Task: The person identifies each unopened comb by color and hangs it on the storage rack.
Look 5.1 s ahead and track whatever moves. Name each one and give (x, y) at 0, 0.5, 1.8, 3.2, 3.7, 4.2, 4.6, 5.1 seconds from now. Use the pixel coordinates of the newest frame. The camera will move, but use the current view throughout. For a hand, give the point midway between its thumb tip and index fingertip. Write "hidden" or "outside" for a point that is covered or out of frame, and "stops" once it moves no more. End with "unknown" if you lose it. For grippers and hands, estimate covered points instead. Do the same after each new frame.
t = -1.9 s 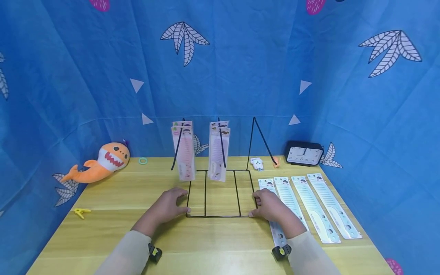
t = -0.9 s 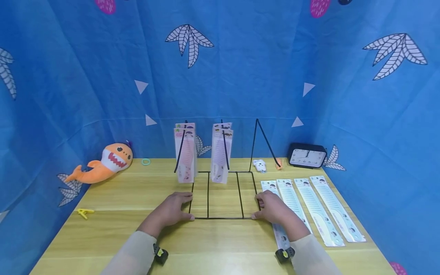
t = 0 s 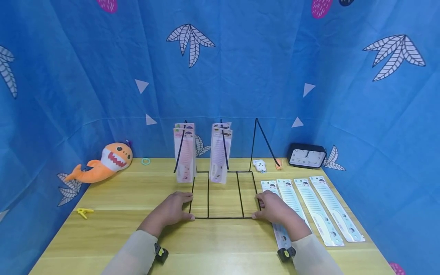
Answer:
packaged light blue comb: (336, 207) (336, 207) (333, 207) (332, 191) (329, 172) (319, 159) (298, 171) (284, 188)
right hand: (255, 205) (262, 199) (340, 202) (346, 188) (340, 175) (323, 168) (303, 181) (294, 190)

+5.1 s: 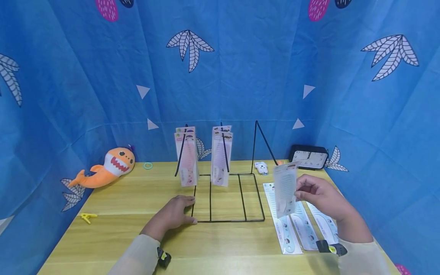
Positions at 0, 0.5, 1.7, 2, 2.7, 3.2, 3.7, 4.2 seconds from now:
packaged light blue comb: (285, 189) (282, 190) (262, 163) (260, 159) (255, 153) stops
right hand: (296, 191) (294, 191) (271, 166) (268, 161) (263, 157) (265, 156) (265, 155) (282, 164)

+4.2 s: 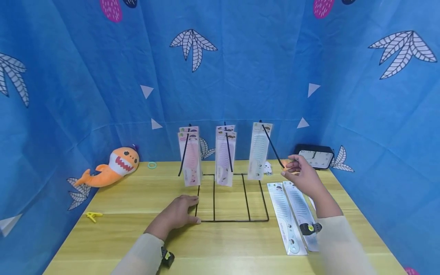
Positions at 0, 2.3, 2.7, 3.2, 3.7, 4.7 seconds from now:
packaged light blue comb: hidden (329, 203) (330, 180) (322, 166) (306, 178) (295, 185)
right hand: (286, 164) (337, 194) (338, 178) (328, 171) (318, 182) (307, 186)

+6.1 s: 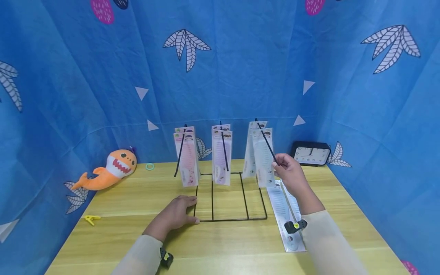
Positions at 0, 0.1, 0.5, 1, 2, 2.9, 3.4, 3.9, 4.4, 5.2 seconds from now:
packaged light blue comb: (264, 158) (262, 156) (257, 155) stops
packaged light blue comb: (295, 209) (295, 209) (295, 209) (295, 209) (295, 209) (309, 207) (312, 206) (316, 199) (311, 181) (299, 184)
right hand: (273, 161) (271, 161) (266, 161) (266, 157) (298, 192) (309, 203) (314, 198) (319, 189) (317, 180) (307, 186)

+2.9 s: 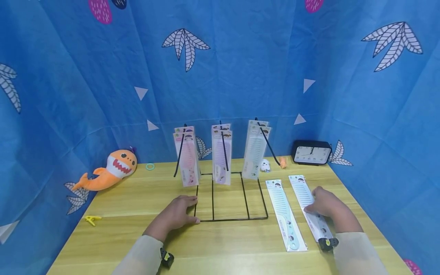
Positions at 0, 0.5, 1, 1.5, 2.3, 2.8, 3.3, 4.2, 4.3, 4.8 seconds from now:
packaged light blue comb: (309, 207) (312, 206) (316, 199) (311, 181) (299, 184) (291, 187) (284, 184) (281, 184) (280, 183) (275, 174)
right hand: (310, 202) (315, 197) (319, 189) (318, 179) (307, 186) (301, 187) (295, 185) (292, 185) (291, 184) (285, 177)

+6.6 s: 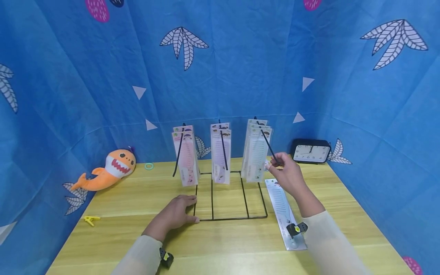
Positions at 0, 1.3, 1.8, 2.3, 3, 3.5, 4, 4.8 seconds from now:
packaged light blue comb: (284, 212) (286, 212) (289, 211) (295, 209) (310, 193) (310, 181) (305, 175) (287, 188)
right hand: (270, 162) (284, 205) (288, 204) (296, 201) (315, 183) (317, 177) (312, 178) (297, 188)

